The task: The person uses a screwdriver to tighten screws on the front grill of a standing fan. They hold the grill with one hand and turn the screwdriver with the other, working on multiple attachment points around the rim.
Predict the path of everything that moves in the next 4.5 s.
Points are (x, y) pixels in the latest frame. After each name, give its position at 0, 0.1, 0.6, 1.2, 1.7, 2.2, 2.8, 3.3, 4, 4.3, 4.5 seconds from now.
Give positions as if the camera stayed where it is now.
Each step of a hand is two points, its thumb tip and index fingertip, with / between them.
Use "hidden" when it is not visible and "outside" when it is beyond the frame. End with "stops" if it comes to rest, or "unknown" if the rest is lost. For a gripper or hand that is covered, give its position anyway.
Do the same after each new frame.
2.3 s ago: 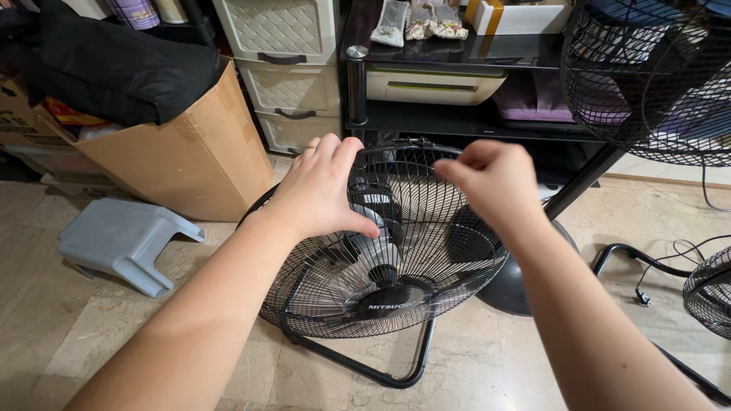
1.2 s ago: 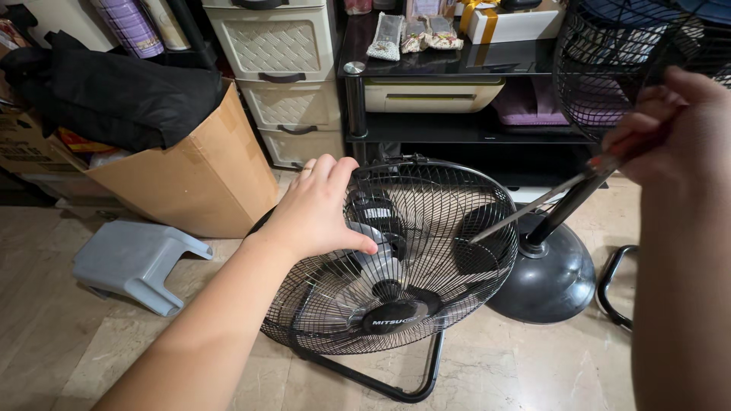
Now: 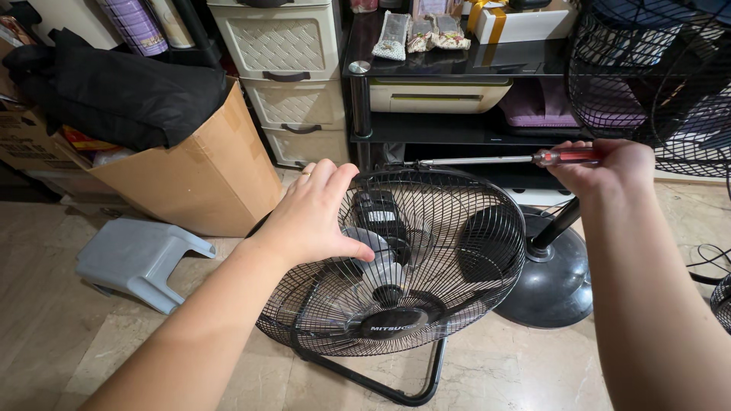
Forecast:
red-handled screwdriver: (525, 159) (525, 159) (521, 156) (517, 151) (516, 147) (518, 152) (517, 154) stops
right hand: (599, 145)/(588, 141) (596, 145)/(592, 140) (595, 139)/(592, 138) (594, 131)/(587, 125) (596, 133)/(576, 122) (609, 130)/(585, 125) (604, 147)/(576, 136) (615, 154)/(581, 143) (609, 156)/(580, 147) (613, 153)/(582, 151) (599, 155)/(577, 146)

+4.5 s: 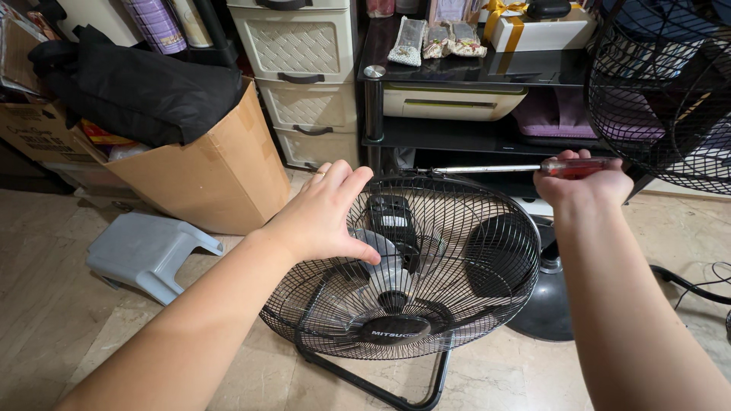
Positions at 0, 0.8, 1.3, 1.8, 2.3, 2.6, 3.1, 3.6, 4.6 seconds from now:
right hand: (615, 166)/(593, 156) (621, 173)/(599, 153) (624, 158)/(594, 147) (610, 160)/(598, 144) (613, 169)/(597, 155) (634, 158)/(593, 156) (626, 162)/(591, 152) (620, 168)/(588, 146) (616, 176)/(589, 165)

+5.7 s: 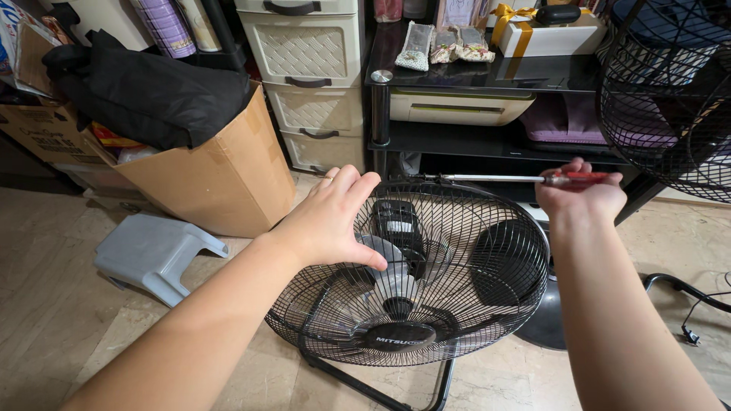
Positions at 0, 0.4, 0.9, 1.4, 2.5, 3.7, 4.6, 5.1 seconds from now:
red-handled screwdriver: (530, 179) (533, 178) (530, 182) (531, 183) (531, 185) (532, 180) (533, 186) (593, 197)
right hand: (619, 180)/(595, 170) (637, 175)/(604, 165) (612, 192)/(604, 176) (619, 180)/(602, 174) (623, 184)/(593, 178) (617, 180)/(602, 171) (648, 189)/(603, 191) outside/(696, 187)

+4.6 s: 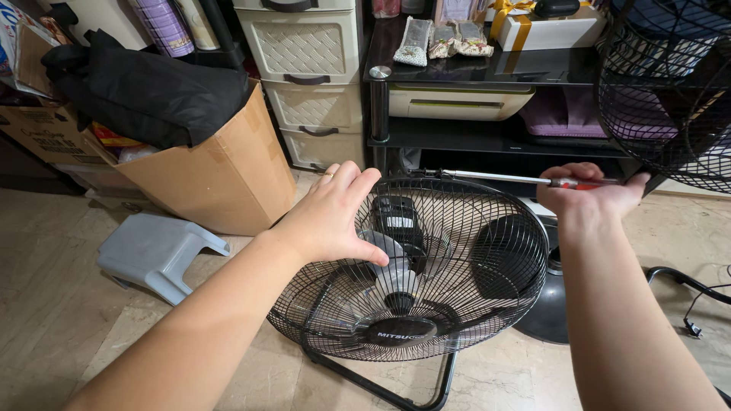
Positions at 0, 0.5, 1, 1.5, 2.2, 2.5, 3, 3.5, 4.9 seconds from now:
red-handled screwdriver: (532, 180) (593, 191) (531, 188) (459, 185) (462, 176) (462, 172) (463, 169) stops
left hand: (380, 267)/(375, 175) (380, 265)/(375, 173) (382, 268)/(375, 176) (384, 265)/(377, 175) (309, 207)/(310, 195) (281, 226)/(281, 219) (336, 219)/(315, 187) (428, 239)/(375, 161) (427, 241)/(390, 155)
right hand: (648, 182)/(603, 185) outside/(697, 180) (487, 171)/(495, 172) (435, 199)/(458, 199) (439, 191)/(460, 190) (438, 187)/(459, 187) (439, 184)/(463, 190) (437, 182)/(462, 186) (436, 182)/(458, 183)

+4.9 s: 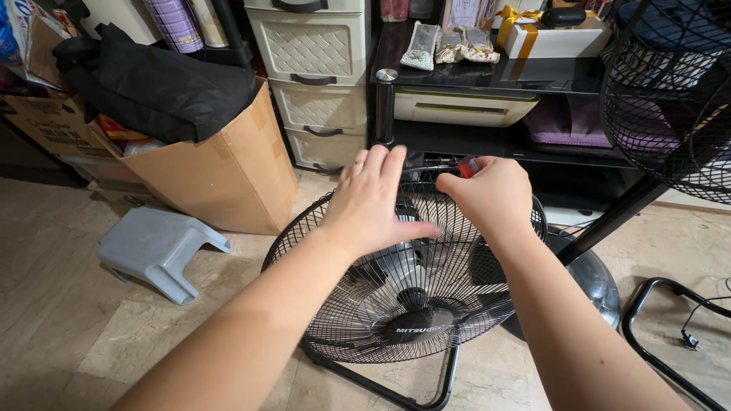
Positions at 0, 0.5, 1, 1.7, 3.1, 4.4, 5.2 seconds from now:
red-handled screwdriver: (468, 168) (469, 169) (535, 222) (618, 195) (561, 177) (461, 197) (470, 187)
left hand: (436, 240)/(402, 154) (438, 252)/(411, 163) (437, 251)/(408, 162) (432, 253)/(404, 165) (422, 256)/(405, 166) (423, 254)/(404, 164) (429, 258)/(408, 162)
right hand: (446, 183)/(467, 184) (445, 184)/(468, 189) (497, 149)/(510, 156) outside/(730, 160) (661, 181)/(649, 180) (431, 211)/(457, 218) (440, 199)/(466, 212)

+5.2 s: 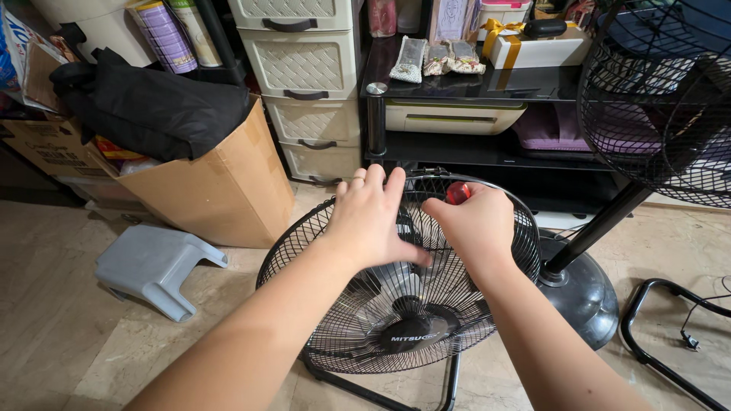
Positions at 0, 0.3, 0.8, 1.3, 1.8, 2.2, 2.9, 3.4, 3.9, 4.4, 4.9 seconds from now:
red-handled screwdriver: (458, 194) (459, 193) (459, 192) (486, 185) (454, 194) (455, 189) (579, 222) (609, 181) (636, 200) (494, 206) (553, 244)
left hand: (421, 265)/(398, 172) (420, 266)/(407, 185) (394, 266)/(403, 199) (394, 264)/(401, 201) (395, 265)/(399, 203) (399, 262)/(406, 198) stops
right hand: (430, 207)/(456, 219) (431, 205)/(458, 218) (428, 206)/(457, 217) (442, 190)/(462, 191) (426, 207)/(453, 210) (431, 202)/(453, 201) (601, 144)/(603, 166) (730, 183)/(707, 179) (709, 112)/(699, 125) (453, 222)/(498, 228) (498, 183)/(513, 188)

